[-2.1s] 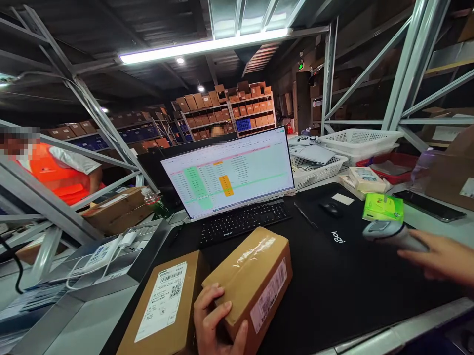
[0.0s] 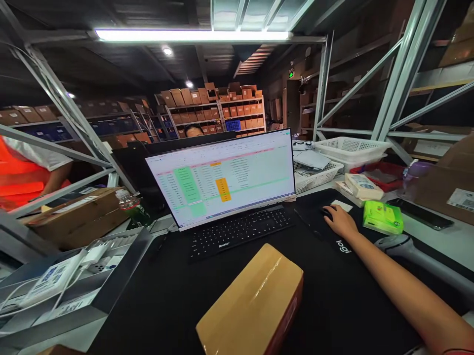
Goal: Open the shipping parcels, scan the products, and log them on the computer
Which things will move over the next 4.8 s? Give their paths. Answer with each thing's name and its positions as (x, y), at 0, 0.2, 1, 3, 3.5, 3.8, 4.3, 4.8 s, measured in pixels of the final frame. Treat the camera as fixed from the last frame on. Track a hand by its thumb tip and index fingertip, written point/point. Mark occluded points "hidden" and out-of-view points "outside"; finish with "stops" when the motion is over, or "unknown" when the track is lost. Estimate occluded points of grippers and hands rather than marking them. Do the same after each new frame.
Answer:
small taped cardboard parcel: (252, 306) (252, 306) (236, 321) (241, 315) (242, 320) (224, 349) (225, 339) (229, 328)
slim black utility knife: (307, 223) (307, 223) (305, 223) hidden (261, 266) (266, 261) (289, 292) (313, 290)
right hand: (325, 215)/(323, 207) (326, 215)/(324, 207) (307, 231)/(305, 219) unknown

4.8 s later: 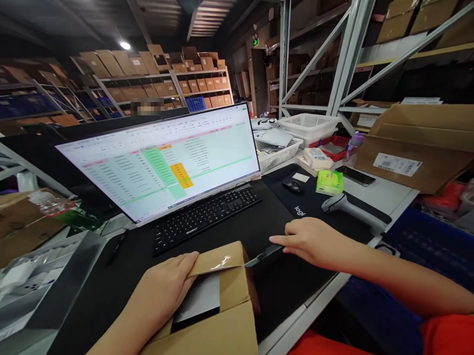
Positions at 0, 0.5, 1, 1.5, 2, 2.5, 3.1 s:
small taped cardboard parcel: (207, 301) (209, 303) (170, 322) (193, 307) (194, 304) (188, 309) (188, 313)
slim black utility knife: (268, 252) (265, 245) (301, 208) (242, 318) outside (280, 222) hidden
white shrink-wrapped product box: (200, 298) (203, 299) (173, 283) (180, 294) (183, 292) (182, 290) (182, 294)
left hand: (192, 269)/(198, 256) (195, 270)/(198, 258) (149, 284)/(136, 243) (167, 296)/(135, 282) (168, 291)/(145, 276) (134, 339)/(136, 311) (155, 316)/(164, 285)
right hand: (285, 246)/(272, 239) (283, 241)/(273, 234) (308, 217)/(295, 206) (265, 329)/(238, 314) outside/(219, 347) (288, 231)/(279, 218) (254, 218)/(245, 208)

